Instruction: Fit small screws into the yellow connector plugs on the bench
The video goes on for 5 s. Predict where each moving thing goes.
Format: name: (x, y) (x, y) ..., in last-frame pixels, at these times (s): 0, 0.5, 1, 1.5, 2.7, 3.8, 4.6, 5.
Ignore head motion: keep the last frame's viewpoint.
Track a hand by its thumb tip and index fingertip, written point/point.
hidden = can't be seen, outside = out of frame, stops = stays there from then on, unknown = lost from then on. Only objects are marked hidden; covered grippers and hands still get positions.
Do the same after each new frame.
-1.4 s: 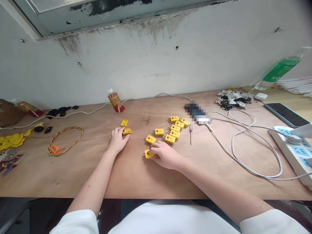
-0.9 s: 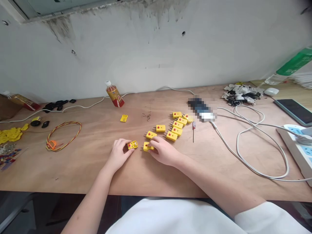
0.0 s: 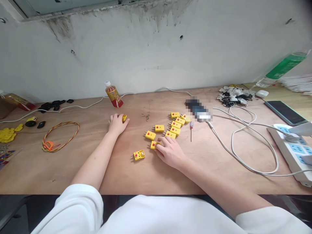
yellow connector plug: (155, 145) (164, 142) (164, 142) hidden (161, 145) (164, 145) stops
yellow connector plug: (139, 155) (140, 158) (138, 155) (138, 153) (141, 132) stops
flat yellow plug cover: (124, 118) (135, 151) (138, 156) hidden hidden hidden hidden hidden
small screwdriver: (191, 129) (191, 129) (191, 129) (191, 129) (152, 110) (147, 117) (167, 121) (171, 127)
left hand: (128, 119)/(125, 115) (137, 150)/(139, 146) (137, 160)/(133, 148) (137, 158)/(139, 151) (159, 149)/(159, 144) (141, 134)/(143, 132) (151, 134)/(152, 134) (156, 136)/(158, 136)
right hand: (157, 149)/(157, 150) (148, 161)/(142, 153) (143, 158)/(140, 157) (150, 157)/(149, 151) (154, 110)/(154, 104) (149, 116)/(147, 109) (167, 120)/(169, 113) (173, 123)/(175, 115)

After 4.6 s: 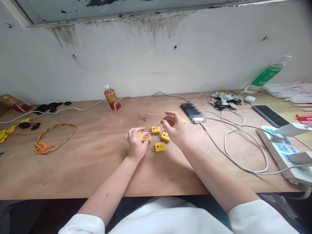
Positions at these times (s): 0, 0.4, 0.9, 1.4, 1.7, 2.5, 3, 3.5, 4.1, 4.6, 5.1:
small screwdriver: (163, 121) (167, 127) (169, 128) (173, 130) (174, 127) (175, 128) (173, 131) (168, 137) (165, 138) stops
left hand: (148, 135)/(149, 135) (152, 137)/(154, 137) (154, 138)/(156, 138) (162, 141)/(162, 141) (162, 142)/(162, 141) (161, 141)/(162, 142) (162, 142)/(162, 142) (161, 148)/(162, 146) stops
right hand: (163, 120)/(165, 114) (169, 123)/(171, 116) (170, 125)/(172, 116) (174, 131)/(174, 118) (174, 127)/(176, 116) (176, 128)/(178, 117) (172, 133)/(173, 120) (167, 138)/(163, 126) (161, 137)/(159, 129) (165, 136)/(163, 130) (166, 136)/(163, 131)

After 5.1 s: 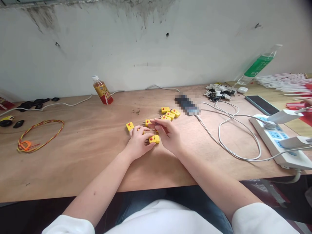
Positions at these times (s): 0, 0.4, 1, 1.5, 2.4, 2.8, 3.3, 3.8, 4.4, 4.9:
yellow connector plug: (154, 139) (154, 139) (153, 139) (116, 127) stops
yellow connector plug: (130, 127) (130, 127) (130, 127) (130, 127) (131, 146) (157, 142) (161, 139) stops
small screwdriver: (156, 129) (158, 128) (157, 128) (146, 107) (156, 105) (172, 118) (169, 126) (166, 126) (163, 126) (163, 126)
left hand: (154, 143)/(154, 138) (154, 143)/(154, 138) (154, 144)/(154, 137) (119, 129)/(116, 129) (132, 150)/(130, 149) (158, 146)/(155, 143) (162, 143)/(160, 139) (161, 139)/(161, 139) (161, 142)/(160, 136) (160, 143)/(160, 136)
right hand: (158, 127)/(155, 121) (156, 128)/(155, 126) (155, 129)/(154, 126) (148, 104)/(151, 100) (155, 108)/(160, 102) (172, 121)/(177, 112) (170, 126)/(171, 119) (166, 127)/(163, 120) (164, 127)/(162, 122) (163, 125)/(163, 123)

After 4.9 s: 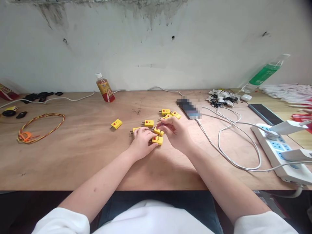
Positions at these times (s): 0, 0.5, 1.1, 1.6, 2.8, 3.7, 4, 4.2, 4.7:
yellow connector plug: (157, 140) (157, 140) (157, 140) (145, 130) (117, 126) stops
yellow connector plug: (136, 131) (136, 131) (136, 131) hidden (150, 145) (156, 145) stops
small screwdriver: (161, 127) (162, 127) (161, 128) (170, 114) (150, 109) (170, 122) (167, 123) (165, 128) (160, 133)
left hand: (157, 145)/(158, 138) (157, 144)/(158, 137) (157, 144)/(158, 137) (145, 135)/(143, 129) (152, 150)/(152, 143) (159, 135)/(159, 134) (159, 136)/(159, 137) (161, 144)/(160, 135) (159, 148)/(157, 144)
right hand: (161, 127)/(161, 125) (161, 126)/(164, 127) (160, 127)/(161, 126) (173, 115)/(180, 106) (153, 106)/(157, 101) (174, 120)/(181, 114) (170, 125)/(174, 117) (168, 129)/(170, 121) (161, 134)/(160, 127)

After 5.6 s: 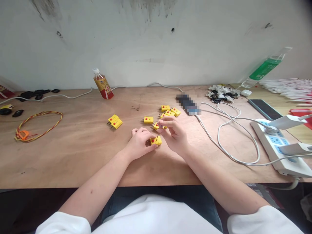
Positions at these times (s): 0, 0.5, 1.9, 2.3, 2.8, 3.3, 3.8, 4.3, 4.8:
yellow connector plug: (156, 140) (156, 141) (127, 122) stops
yellow connector plug: (148, 120) (148, 120) (148, 120) (147, 122) (144, 131) (152, 142) stops
small screwdriver: (160, 129) (160, 130) (152, 111) (150, 111) (142, 106) (149, 108) (161, 118) (160, 123) (157, 132)
left hand: (158, 146)/(156, 141) (157, 146)/(156, 141) (127, 126)/(127, 122) (146, 128)/(147, 121) (144, 135)/(143, 132) (153, 148)/(153, 136) (150, 130)/(151, 131) (155, 135)/(154, 137) (154, 145)/(155, 142)
right hand: (161, 130)/(160, 125) (158, 130)/(159, 128) (151, 107)/(153, 103) (152, 106)/(155, 101) (144, 105)/(146, 103) (154, 103)/(158, 101) (166, 116)/(171, 112) (161, 127)/(165, 114) (157, 132)/(158, 119)

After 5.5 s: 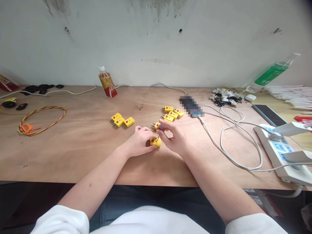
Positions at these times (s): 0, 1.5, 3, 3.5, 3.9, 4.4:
yellow connector plug: (156, 142) (155, 142) (139, 123) hidden hidden hidden
yellow connector plug: (157, 126) (157, 126) (157, 126) (149, 132) (149, 133) (151, 138)
small screwdriver: (160, 131) (161, 132) (164, 119) (148, 109) (145, 105) (161, 114)
left hand: (156, 146)/(156, 143) (157, 148)/(154, 142) (148, 131)/(149, 119) (152, 137)/(153, 130) (152, 138)/(150, 134) (149, 128)/(147, 124)
right hand: (160, 133)/(160, 121) (161, 130)/(164, 128) (164, 121)/(164, 115) (150, 108)/(152, 106) (145, 105)/(145, 103) (169, 109)/(175, 106)

